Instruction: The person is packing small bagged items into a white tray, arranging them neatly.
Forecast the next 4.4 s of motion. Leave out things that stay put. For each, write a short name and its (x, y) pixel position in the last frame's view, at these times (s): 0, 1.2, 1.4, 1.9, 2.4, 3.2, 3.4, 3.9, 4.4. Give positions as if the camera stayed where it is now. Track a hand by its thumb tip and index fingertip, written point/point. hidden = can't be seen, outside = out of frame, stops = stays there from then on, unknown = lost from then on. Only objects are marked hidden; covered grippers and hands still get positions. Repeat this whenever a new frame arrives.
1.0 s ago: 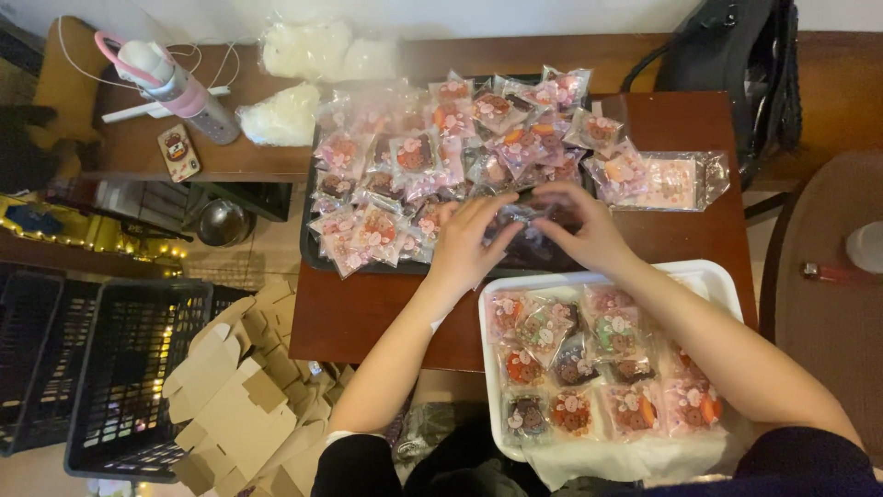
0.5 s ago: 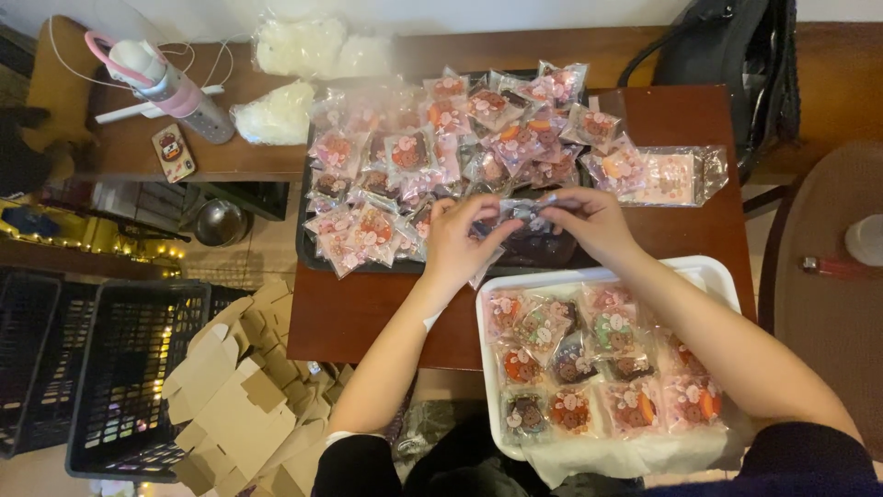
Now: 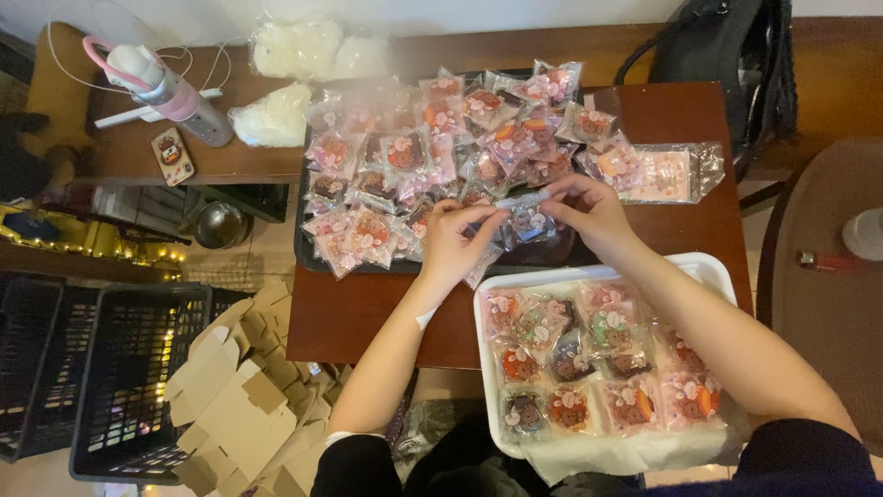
bagged dark brown pastry: (527, 221) (531, 222) (582, 214) (655, 323) (609, 332) (649, 315) (647, 319) (640, 314) (640, 314)
pastry in blue-backed bag: hidden hidden hidden hidden (479, 207) (479, 207) (490, 220) (490, 219) (512, 225)
left hand: (500, 219)/(502, 216) (505, 222)/(499, 216) (504, 221)/(499, 216) (505, 223)/(502, 218) (535, 317)/(542, 280) (544, 337)/(537, 278) (512, 247)/(495, 206) (493, 234)/(489, 197) (497, 235)/(501, 195)
right hand: (547, 209)/(547, 198) (555, 208)/(555, 197) (609, 217)/(609, 206) (661, 307)/(646, 285) (602, 363)/(591, 312) (621, 348)/(606, 294) (642, 348)/(630, 304) (605, 322)/(591, 280) (534, 238)/(525, 215)

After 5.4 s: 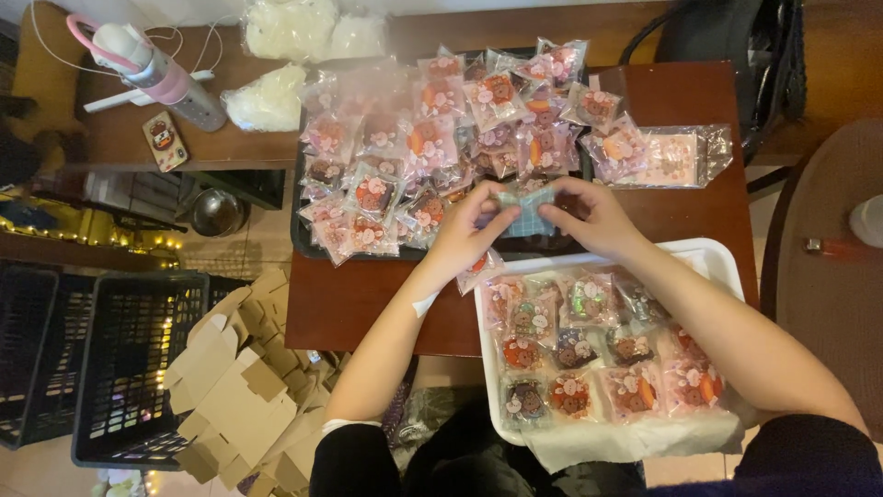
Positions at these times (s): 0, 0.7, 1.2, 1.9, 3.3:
pastry in blue-backed bag: (527, 211) (531, 210) (672, 252) (712, 296) (717, 244)
white plastic tray: (617, 344) (617, 344) (617, 344) (623, 354) (624, 303)
left hand: (515, 213)/(510, 199) (508, 210)/(507, 202) (511, 213)/(511, 197) (508, 319)/(505, 305) (512, 270)/(503, 255)
right hand: (544, 213)/(540, 203) (554, 200)/(551, 207) (666, 249)/(667, 235) (708, 328)/(711, 307) (718, 264)/(719, 252)

